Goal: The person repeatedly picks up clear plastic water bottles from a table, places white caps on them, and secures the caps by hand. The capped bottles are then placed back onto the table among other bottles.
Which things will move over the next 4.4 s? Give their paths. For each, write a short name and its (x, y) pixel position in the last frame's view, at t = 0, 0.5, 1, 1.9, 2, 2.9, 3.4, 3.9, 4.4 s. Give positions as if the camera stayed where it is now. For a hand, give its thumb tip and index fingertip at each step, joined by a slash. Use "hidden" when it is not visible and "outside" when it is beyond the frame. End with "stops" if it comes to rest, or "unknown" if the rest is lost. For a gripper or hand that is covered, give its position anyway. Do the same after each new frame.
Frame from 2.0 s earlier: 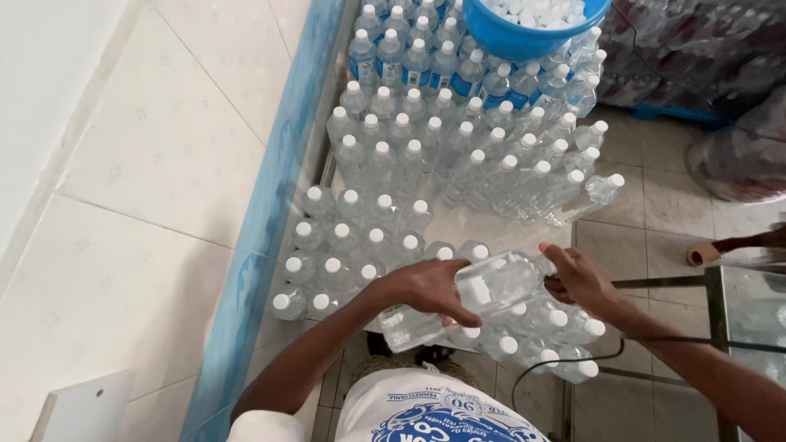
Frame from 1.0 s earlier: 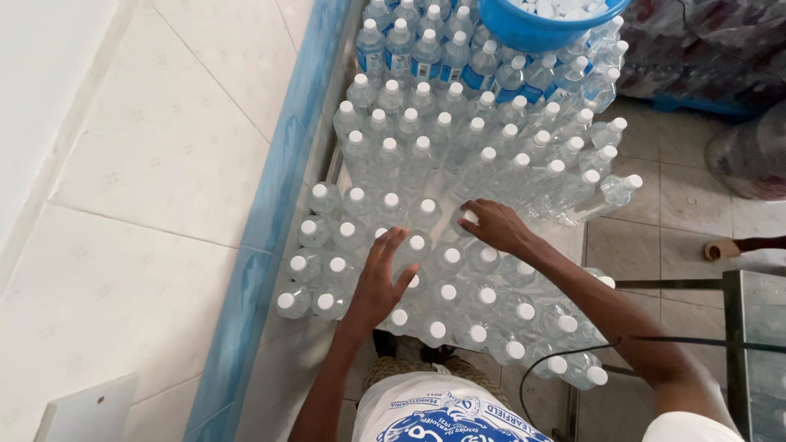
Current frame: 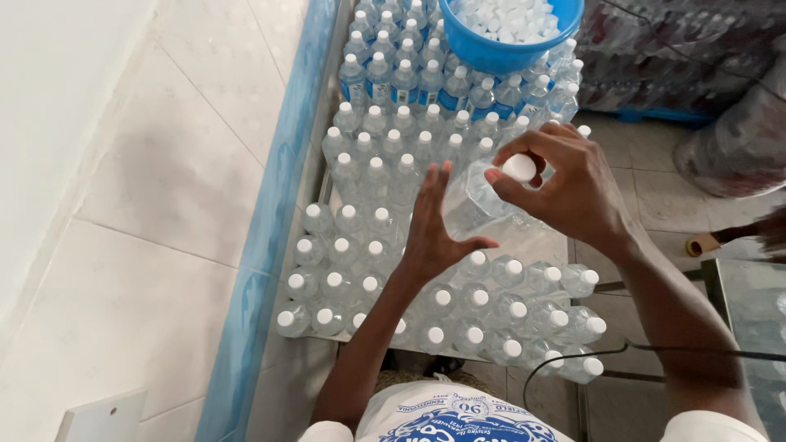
clear water bottle with white cap: (485, 200) (432, 255) (431, 241) (424, 288) (429, 295) (435, 315) (439, 322) (437, 334) (451, 315)
left hand: (496, 254)/(446, 171) (440, 236)/(447, 234) (448, 266)/(433, 219) (425, 317)/(445, 266) (421, 326)/(447, 278) (445, 327)/(462, 300) (430, 339)/(467, 316) (428, 344)/(466, 343) (454, 329)/(473, 311)
right hand: (490, 176)/(500, 161) (534, 213)/(526, 200) (534, 229)/(527, 219) (496, 251)/(475, 226) (497, 262)/(479, 244) (488, 247)/(512, 264) (501, 265)/(533, 292) (502, 282)/(529, 301) (519, 256)/(535, 285)

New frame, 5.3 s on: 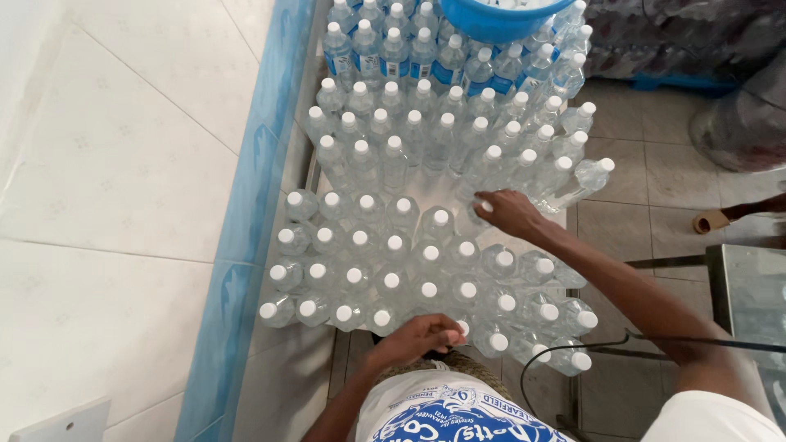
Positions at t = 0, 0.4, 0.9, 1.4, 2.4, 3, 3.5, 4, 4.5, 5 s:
clear water bottle with white cap: (480, 173) (480, 173) (478, 178) (477, 183) (429, 250) (421, 309) (429, 330) (457, 317) (545, 193) (503, 228)
left hand: (458, 336)/(463, 333) (474, 360)/(480, 349) (465, 361)/(472, 361) (450, 271)/(418, 198) (436, 265)/(443, 234) (406, 338)/(441, 293) (419, 350)/(456, 319) (441, 339)/(478, 313) (528, 232)/(548, 164) (455, 256)/(447, 220)
right hand: (473, 207)/(475, 199) (463, 217)/(461, 213) (482, 160)/(493, 150) (487, 185)/(488, 166) (505, 199)/(500, 174) (478, 254)/(509, 268) (507, 272)/(527, 302) (550, 266)/(553, 297) (633, 163)/(616, 168) (506, 218)/(507, 210)

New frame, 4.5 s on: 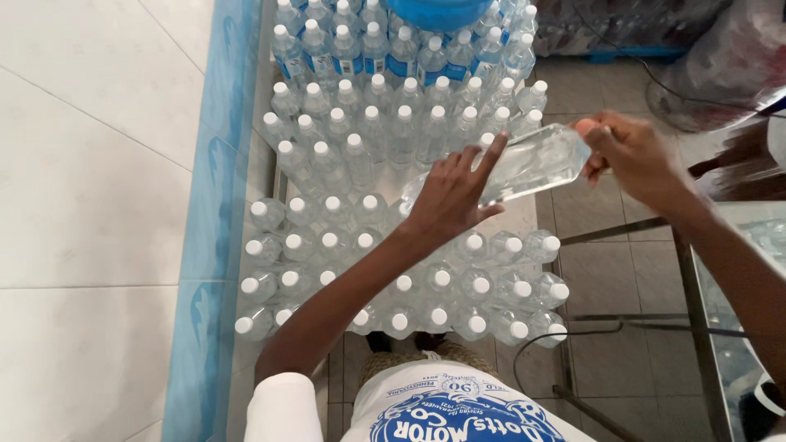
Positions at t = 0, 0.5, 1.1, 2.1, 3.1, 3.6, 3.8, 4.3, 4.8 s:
clear water bottle with white cap: (504, 169) (472, 210) stops
clear water bottle with white cap: (474, 166) (474, 166) (478, 165) (401, 241) (385, 228) (366, 227) (370, 232) (375, 249) (377, 307)
left hand: (495, 210)/(503, 140) (427, 243)/(416, 208) (426, 280)/(422, 251) (418, 238)/(411, 218) (398, 226)/(394, 212) (401, 254)/(360, 204) (400, 254)/(371, 214) (387, 249)/(382, 229) (385, 339)/(402, 280)
right hand: (583, 130)/(569, 137) (475, 199)/(476, 191) (482, 146)/(490, 132) (435, 143)/(438, 126) (472, 182)/(469, 177) (474, 195)/(471, 189) (471, 200)/(467, 195) (474, 216)/(470, 208) (448, 266)/(434, 245)

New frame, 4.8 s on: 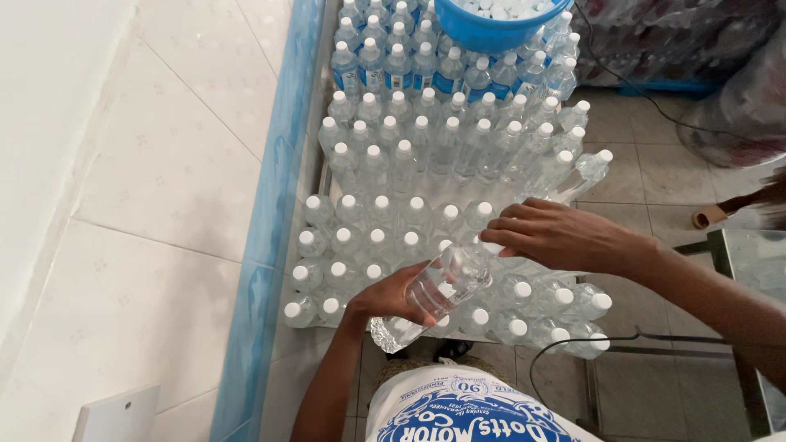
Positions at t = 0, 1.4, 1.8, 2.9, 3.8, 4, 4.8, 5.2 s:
clear water bottle with white cap: (434, 292) (466, 317) (481, 321) (602, 174) (550, 218) (548, 224) stops
clear water bottle with white cap: (545, 177) (545, 177) (545, 177) (545, 177) (545, 177) (545, 175) (521, 194) (451, 239)
left hand: (434, 328)/(450, 275) (462, 337)/(486, 302) (461, 344)/(508, 330) (582, 210)/(575, 157) (527, 233)/(533, 199) (528, 235)/(531, 200) (527, 241)/(508, 164) (462, 232)/(451, 227)
right hand: (502, 258)/(488, 240) (541, 298)/(543, 281) (560, 319)/(562, 286) (649, 146)/(639, 142) (548, 199)/(546, 196) (552, 158)/(559, 145) (552, 155)/(554, 139) (535, 168)/(534, 156)

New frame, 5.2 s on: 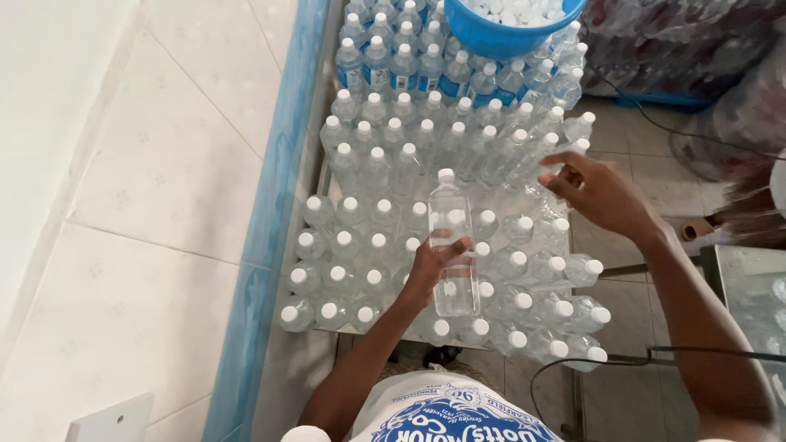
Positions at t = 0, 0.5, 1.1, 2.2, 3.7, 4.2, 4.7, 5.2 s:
clear water bottle with white cap: (453, 246) (449, 236) (447, 224) (428, 244) (469, 324) (599, 282) outside (656, 209)
left hand: (466, 240)/(453, 233) (463, 232)/(452, 224) (473, 256)/(436, 203) (438, 240)/(427, 227) (442, 352)/(476, 325) (542, 312)/(564, 305) (676, 260)/(693, 183) (508, 248)/(499, 213)
right hand: (543, 179)/(541, 166) (556, 202)/(554, 202) (554, 214)/(549, 212) (544, 240)/(540, 238) (533, 309)/(519, 300) (661, 255)/(661, 293) outside/(769, 201) (592, 227)/(594, 219)

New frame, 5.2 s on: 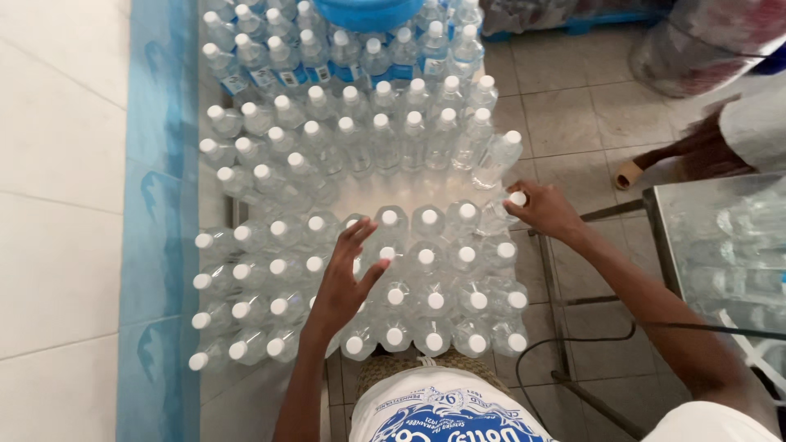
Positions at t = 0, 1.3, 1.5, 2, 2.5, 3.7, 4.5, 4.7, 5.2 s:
clear water bottle with white cap: (499, 214) (473, 237) (473, 237) (473, 237) (473, 237) (473, 237) (473, 237) hidden hidden
clear water bottle with white cap: (311, 182) (267, 191) (231, 211) (337, 288) (331, 299) (376, 359) (401, 313) (365, 266) (153, 180)
left hand: (389, 263)/(377, 226) (263, 347)/(252, 319) (265, 307)/(203, 263) (317, 273)/(344, 261) (319, 308)/(347, 273) (357, 384)/(400, 349) (409, 360)/(413, 295) (366, 288)/(364, 234) (208, 183)/(138, 157)
right hand: (505, 205)/(507, 194) (253, 184)/(263, 166) (230, 222)/(226, 193) (337, 204)/(339, 178) (356, 231)/(340, 208) (450, 342)/(445, 313) (451, 238)/(472, 258) (405, 213)/(432, 235) (116, 176)/(134, 158)

